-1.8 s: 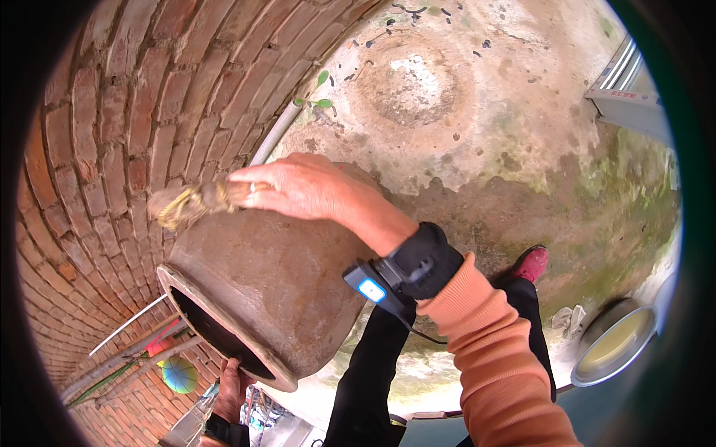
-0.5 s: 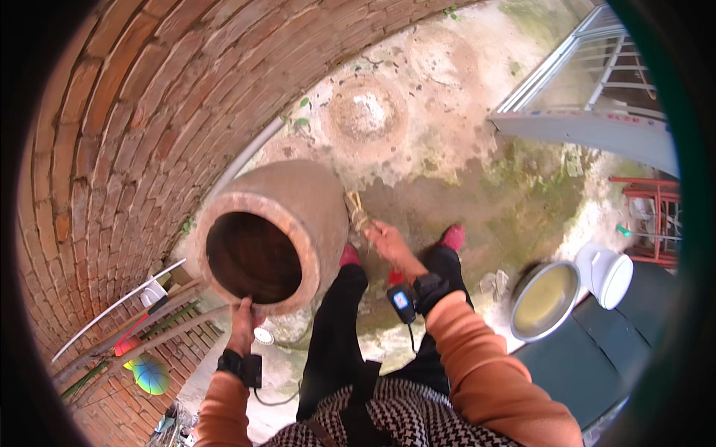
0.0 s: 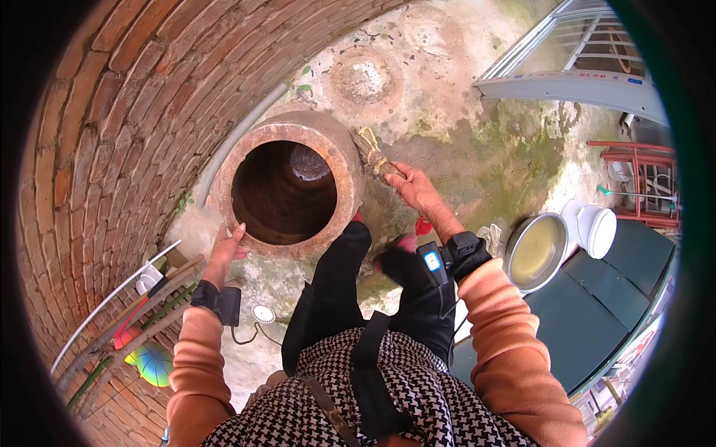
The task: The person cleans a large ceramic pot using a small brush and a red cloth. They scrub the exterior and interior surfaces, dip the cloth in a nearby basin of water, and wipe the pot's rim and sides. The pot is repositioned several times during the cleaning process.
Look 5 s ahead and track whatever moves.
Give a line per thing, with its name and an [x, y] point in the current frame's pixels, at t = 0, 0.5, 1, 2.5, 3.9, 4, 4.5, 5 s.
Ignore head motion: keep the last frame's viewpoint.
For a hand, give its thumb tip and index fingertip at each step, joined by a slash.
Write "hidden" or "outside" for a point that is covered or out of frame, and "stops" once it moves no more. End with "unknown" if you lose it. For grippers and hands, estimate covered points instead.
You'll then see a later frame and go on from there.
large brown ceramic pot: [291, 184] [285, 177] [281, 160] [287, 160] [281, 163] stops
small straw hand brush: [375, 158] [370, 187] [347, 230] [363, 203] [351, 195] [344, 203] [340, 189] [299, 230]
small red cloth: [423, 226] [389, 263] [368, 295] [401, 266] [321, 260] [315, 260] [309, 237] [282, 273]
left hand: [243, 223]/[231, 225] [238, 216]/[232, 216] [234, 200]/[234, 205] [236, 198]/[227, 195] [220, 200]/[209, 194] [217, 199]/[207, 192] [210, 202]/[207, 199] [219, 201]/[214, 200]
right hand: [387, 178]/[388, 168] [373, 213]/[383, 196] [338, 260]/[354, 243] [371, 243]/[372, 228] [338, 213]/[351, 202] [330, 222]/[343, 212] [328, 203]/[337, 198] [299, 237]/[294, 233]

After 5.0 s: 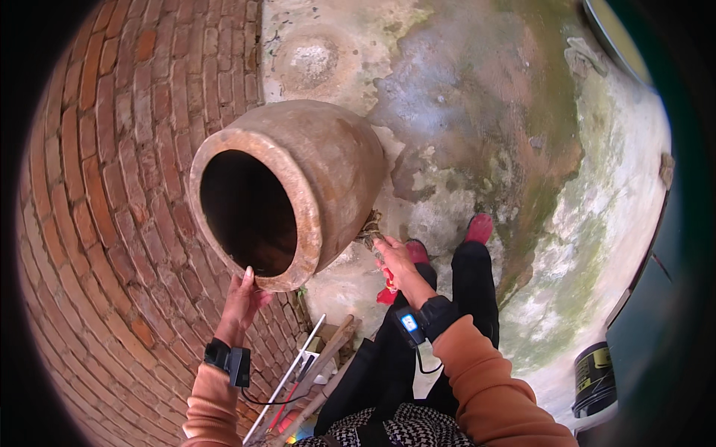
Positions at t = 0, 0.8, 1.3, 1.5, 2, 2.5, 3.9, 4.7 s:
small straw hand brush: [371, 231] [352, 278] [344, 270] [389, 236] [633, 211] [648, 205] [238, 240] [354, 246]
small red cloth: [387, 291] [388, 356] [395, 327] [444, 303] hidden hidden hidden hidden
left hand: [247, 267]/[252, 268] [271, 246]/[273, 245] [297, 309]/[293, 306] [317, 337]/[313, 337] [326, 341]/[332, 340] [329, 355]/[339, 352] [416, 404]/[423, 399] [389, 401]/[395, 395]
right hand: [375, 239]/[373, 238] [355, 293]/[373, 273] [360, 265]/[366, 277] [415, 235]/[420, 254] [645, 218]/[643, 238] [664, 212]/[661, 227] [253, 253]/[249, 231] [363, 255]/[376, 235]

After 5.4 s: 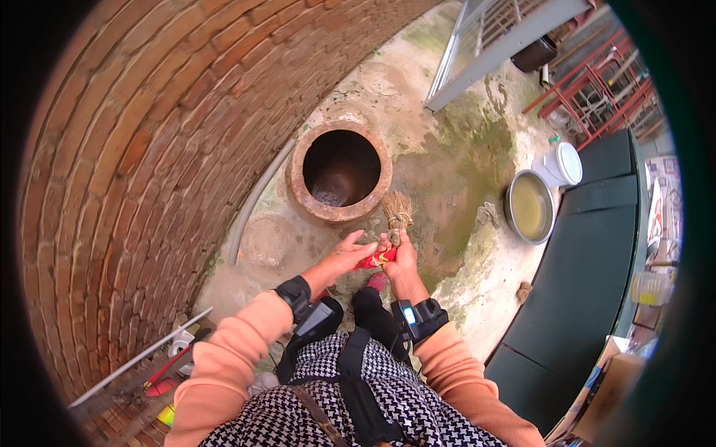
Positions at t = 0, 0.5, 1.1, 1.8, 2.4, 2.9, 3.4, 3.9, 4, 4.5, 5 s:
small straw hand brush: [396, 216] [422, 228] [473, 276] [499, 371] [617, 298] [624, 326] [624, 323] [623, 321] [623, 321] [623, 321] hidden
small red cloth: [377, 258] [345, 263] [258, 261] hidden hidden hidden [346, 318] [288, 335] [293, 329] [319, 295] [309, 240]
left hand: [376, 243]/[365, 232] [352, 260]/[350, 257] [261, 251]/[261, 251] [261, 243]/[259, 255] [320, 267]/[321, 286] [324, 259]/[326, 277] [339, 305]/[344, 321] [281, 317]/[286, 331] [270, 319]/[280, 329] [315, 279]/[316, 295] [305, 225]/[300, 240]
right hand: [401, 229]/[390, 231] [414, 252]/[410, 249] [465, 291]/[463, 291] [498, 377]/[495, 377] [598, 322]/[603, 323] [610, 332]/[618, 332] [610, 318]/[612, 317] [609, 296]/[614, 299] [608, 303]/[618, 305] [565, 251]/[576, 244] [428, 155]/[434, 135]

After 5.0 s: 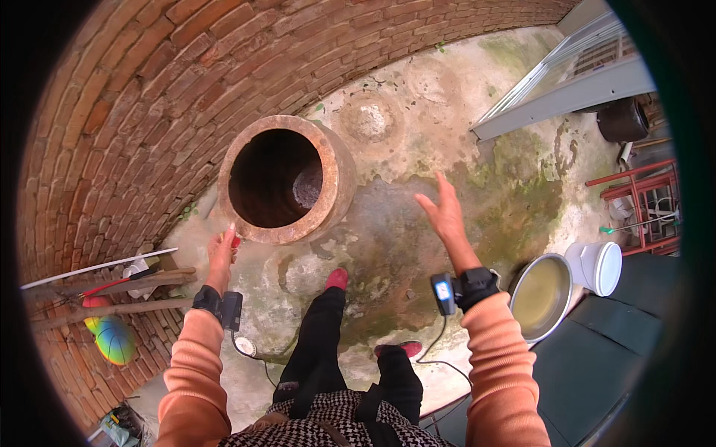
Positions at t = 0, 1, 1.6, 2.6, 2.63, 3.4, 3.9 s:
large brown ceramic pot: [286, 180] [313, 210] [371, 242] [406, 219] [407, 218] [431, 241] [427, 246]
small red cloth: [235, 240] [261, 254] hidden hidden hidden [424, 185] [364, 248]
left hand: [232, 225]/[230, 235] [261, 231]/[245, 211] [352, 259]/[376, 227] [362, 175]/[359, 156] [365, 173]/[363, 155] [433, 199]/[438, 162] [383, 234]/[367, 219]
right hand: [417, 197]/[439, 172] [362, 191]/[367, 162] [383, 258]/[380, 221] [418, 264]/[451, 267] [419, 267]/[449, 270] [471, 250]/[492, 235] [470, 255]/[491, 242]

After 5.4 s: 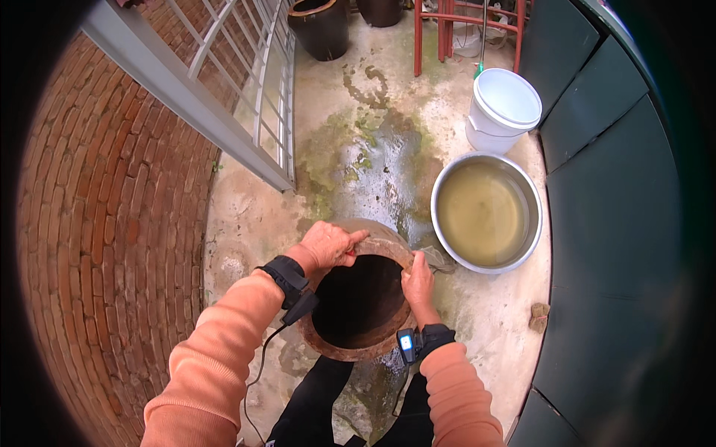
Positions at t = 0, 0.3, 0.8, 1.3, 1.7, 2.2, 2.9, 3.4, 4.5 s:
large brown ceramic pot: [358, 289] [353, 274] [341, 252] [356, 207] [350, 188] [349, 183] [365, 166] [364, 160] [329, 146]
left hand: [350, 255]/[363, 235] [308, 250]/[288, 203] [302, 273]/[276, 236] [315, 193]/[313, 160] [320, 162]/[332, 134] [287, 167]/[263, 157] [333, 168]/[312, 142] [332, 158]/[327, 129] [275, 128]/[278, 106]
right hand: [404, 270]/[414, 254] [404, 251]/[415, 237] [406, 247]/[420, 234] [400, 222]/[428, 212] [379, 166]/[385, 133] [393, 156]/[397, 139] [410, 187]/[440, 184] [402, 145]/[414, 120] [363, 126]/[369, 116]

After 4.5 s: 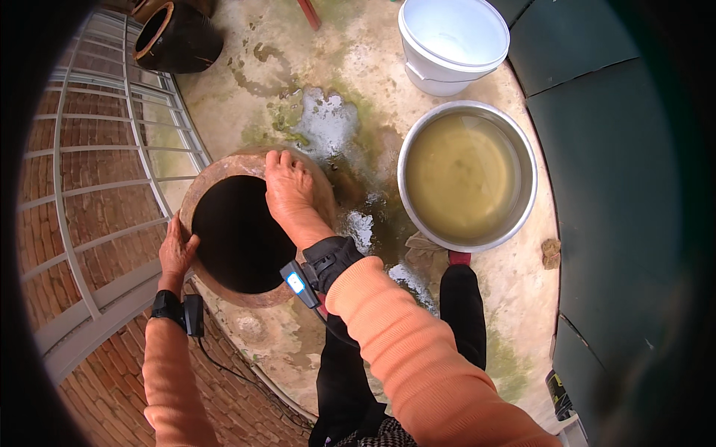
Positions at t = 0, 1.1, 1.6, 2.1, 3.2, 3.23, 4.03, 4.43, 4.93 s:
large brown ceramic pot: [255, 226] [245, 178] [240, 177] [260, 159] [257, 131] [258, 130] [263, 134] stops
left hand: [192, 238]/[177, 209] [250, 245]/[246, 228] [247, 241]/[247, 232] [239, 234]/[242, 226] [236, 201]/[237, 184] [235, 200]/[236, 184] [231, 204]/[231, 191] [222, 201]/[224, 187] [253, 244]/[245, 229]
right hand: [276, 180]/[276, 163] [259, 189]/[290, 149] [254, 143]/[248, 108] [301, 167]/[323, 127] [272, 110]/[308, 61] [273, 107]/[307, 59] [289, 117]/[314, 77] [290, 125]/[319, 86] [303, 211]/[330, 179]

